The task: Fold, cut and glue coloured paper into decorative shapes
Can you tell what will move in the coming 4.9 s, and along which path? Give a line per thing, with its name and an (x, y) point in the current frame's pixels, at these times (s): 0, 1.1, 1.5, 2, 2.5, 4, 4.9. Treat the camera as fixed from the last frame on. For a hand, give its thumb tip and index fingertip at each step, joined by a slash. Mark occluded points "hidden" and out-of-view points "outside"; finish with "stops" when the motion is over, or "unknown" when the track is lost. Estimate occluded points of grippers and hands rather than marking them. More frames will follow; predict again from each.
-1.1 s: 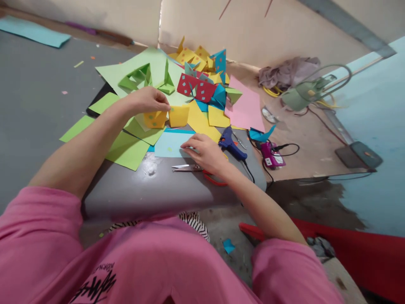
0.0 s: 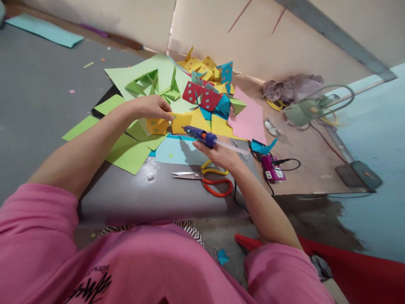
blue hot glue gun: (202, 137) (198, 135) (197, 135) (197, 135) (196, 136) hidden (230, 153)

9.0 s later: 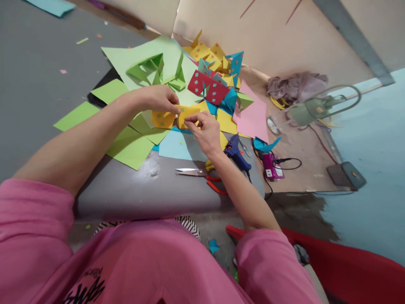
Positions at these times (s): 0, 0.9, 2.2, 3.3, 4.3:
blue hot glue gun: (235, 151) (235, 151) (235, 151) (250, 141) (203, 135)
right hand: (187, 121)/(184, 122) (185, 119)/(188, 122) (184, 126)/(177, 123) (240, 148)/(234, 145) (198, 139)/(202, 148)

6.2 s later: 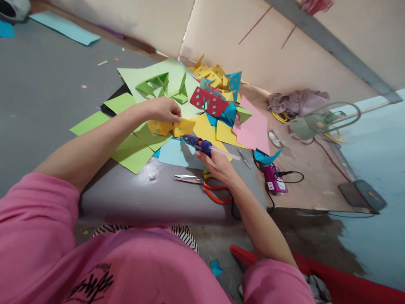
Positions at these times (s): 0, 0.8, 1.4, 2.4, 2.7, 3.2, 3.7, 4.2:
blue hot glue gun: (199, 144) (207, 144) (229, 153) (231, 156) stops
right hand: (194, 149)/(198, 154) (201, 148)/(203, 154) (227, 156)/(229, 148) (187, 149)/(187, 151) (187, 148)/(187, 152) (186, 147)/(186, 148) (185, 138)/(185, 140) (182, 137)/(186, 139)

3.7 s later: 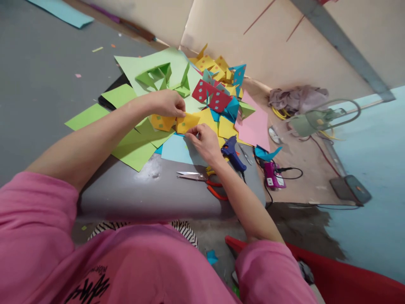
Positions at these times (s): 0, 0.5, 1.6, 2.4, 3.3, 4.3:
yellow folded paper butterfly: (175, 123) (173, 123) (177, 123) (176, 123) (209, 111) (236, 32)
left hand: (183, 115)/(181, 116) (184, 116)/(181, 116) (182, 115)/(180, 117) (181, 116)/(179, 118) (193, 95)/(187, 100) (171, 69)/(164, 76)
right hand: (187, 133)/(188, 136) (184, 132)/(188, 134) (188, 139)/(183, 134) (188, 141)/(182, 133) (200, 121)/(200, 123) (200, 117)/(195, 120)

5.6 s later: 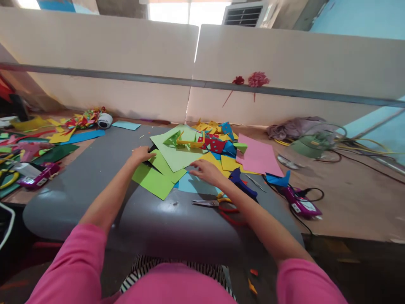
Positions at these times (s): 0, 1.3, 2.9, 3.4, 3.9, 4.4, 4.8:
large pale green paper sheet: (177, 149) (166, 135) hidden hidden (165, 153) (170, 178) (168, 181)
left hand: (155, 154)/(152, 153) (165, 135)/(168, 126) unknown
right hand: (189, 169)/(188, 165) (176, 159)/(181, 162) unknown

